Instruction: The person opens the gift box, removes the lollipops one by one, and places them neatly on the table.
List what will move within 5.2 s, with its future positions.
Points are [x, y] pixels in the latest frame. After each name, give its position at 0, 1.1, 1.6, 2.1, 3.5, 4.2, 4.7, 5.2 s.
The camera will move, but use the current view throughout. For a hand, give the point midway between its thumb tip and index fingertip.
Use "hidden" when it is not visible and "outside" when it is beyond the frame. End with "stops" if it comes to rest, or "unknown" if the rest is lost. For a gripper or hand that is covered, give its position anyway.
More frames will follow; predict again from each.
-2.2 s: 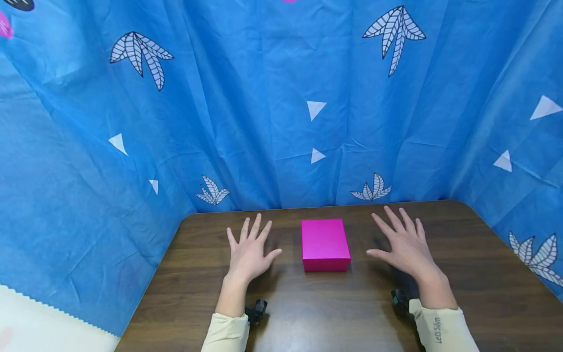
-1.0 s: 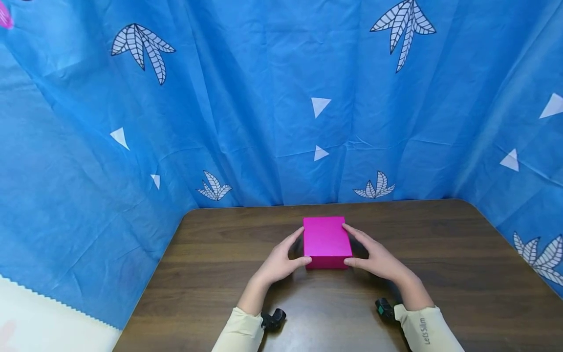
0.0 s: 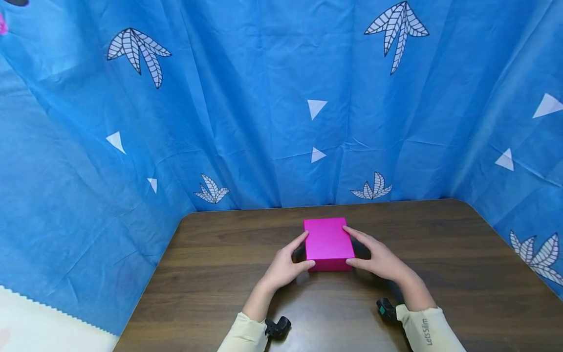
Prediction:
magenta gift box lid: [328, 240] [327, 228] [329, 229] [333, 227] [329, 231] [307, 225] [284, 225] [264, 231]
left hand: [312, 247] [309, 236] [307, 233] [304, 229] [304, 231] [283, 224] [260, 222] [240, 226]
right hand: [346, 245] [353, 237] [353, 232] [355, 230] [354, 226] [327, 233] [302, 234] [280, 238]

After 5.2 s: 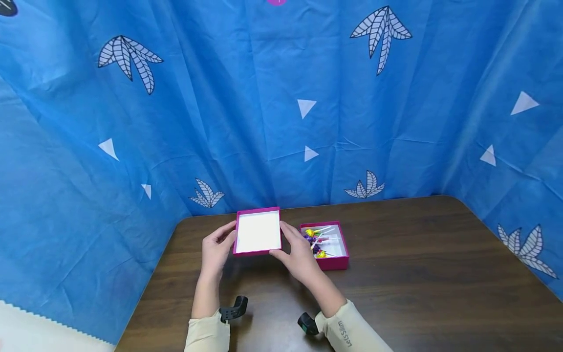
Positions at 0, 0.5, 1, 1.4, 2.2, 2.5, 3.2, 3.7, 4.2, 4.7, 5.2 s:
magenta gift box lid: [258, 232] [255, 243] [256, 249] stops
left hand: [234, 228] [232, 238] [235, 246] [236, 248] [236, 247] [233, 244] [225, 221] [274, 222] [301, 242] [308, 250] [308, 250]
right hand: [274, 238] [269, 248] [270, 255] [271, 256] [270, 257] [270, 256] [280, 241] [325, 222] [333, 231] [331, 236] [328, 238]

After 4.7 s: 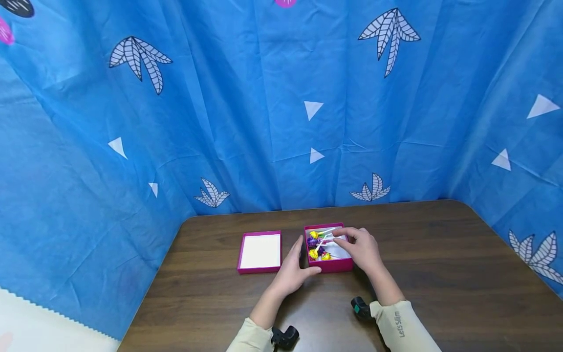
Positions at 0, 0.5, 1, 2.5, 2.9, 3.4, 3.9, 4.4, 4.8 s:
purple lollipop: [314, 242] [314, 242] [314, 243] [341, 222] [351, 221] [359, 225] [362, 229] [360, 231] [361, 234]
right hand: [335, 238] [331, 240] [331, 240] [361, 220] [372, 221] [377, 225] [379, 230] [377, 235] [369, 239]

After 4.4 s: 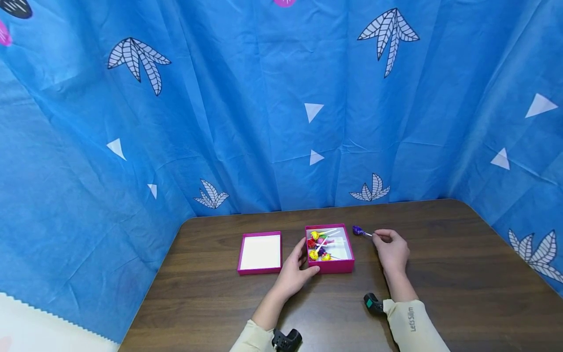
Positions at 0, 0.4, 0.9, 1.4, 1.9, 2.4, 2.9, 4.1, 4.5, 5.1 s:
right hand: [377, 236] [370, 239] [367, 242] [362, 237] [363, 237] [363, 231] [352, 227] [330, 240] stops

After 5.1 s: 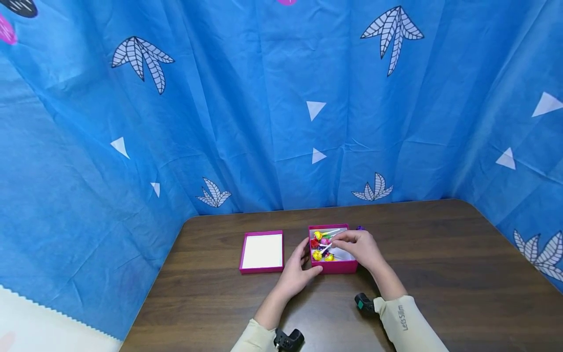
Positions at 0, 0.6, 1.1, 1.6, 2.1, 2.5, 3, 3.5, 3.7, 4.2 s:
yellow lollipop: [321, 253] [325, 246] [341, 228] [360, 222] [373, 223] [376, 227] [376, 229] [375, 230] stops
right hand: [334, 243] [342, 234] [362, 220] [382, 219] [393, 225] [394, 230] [392, 231] [386, 237] [382, 240] [378, 240]

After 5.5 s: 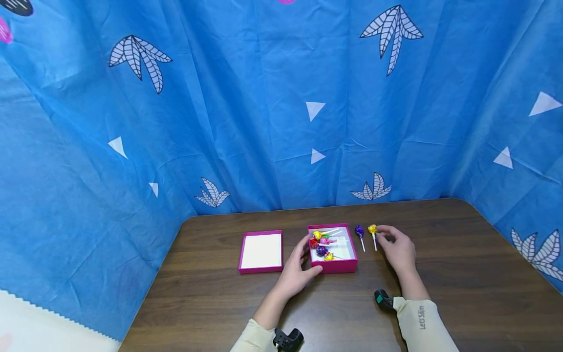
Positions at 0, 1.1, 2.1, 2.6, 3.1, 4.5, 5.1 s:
right hand: [380, 231] [338, 234] [327, 239] [325, 242] [324, 246] [324, 247] [326, 236]

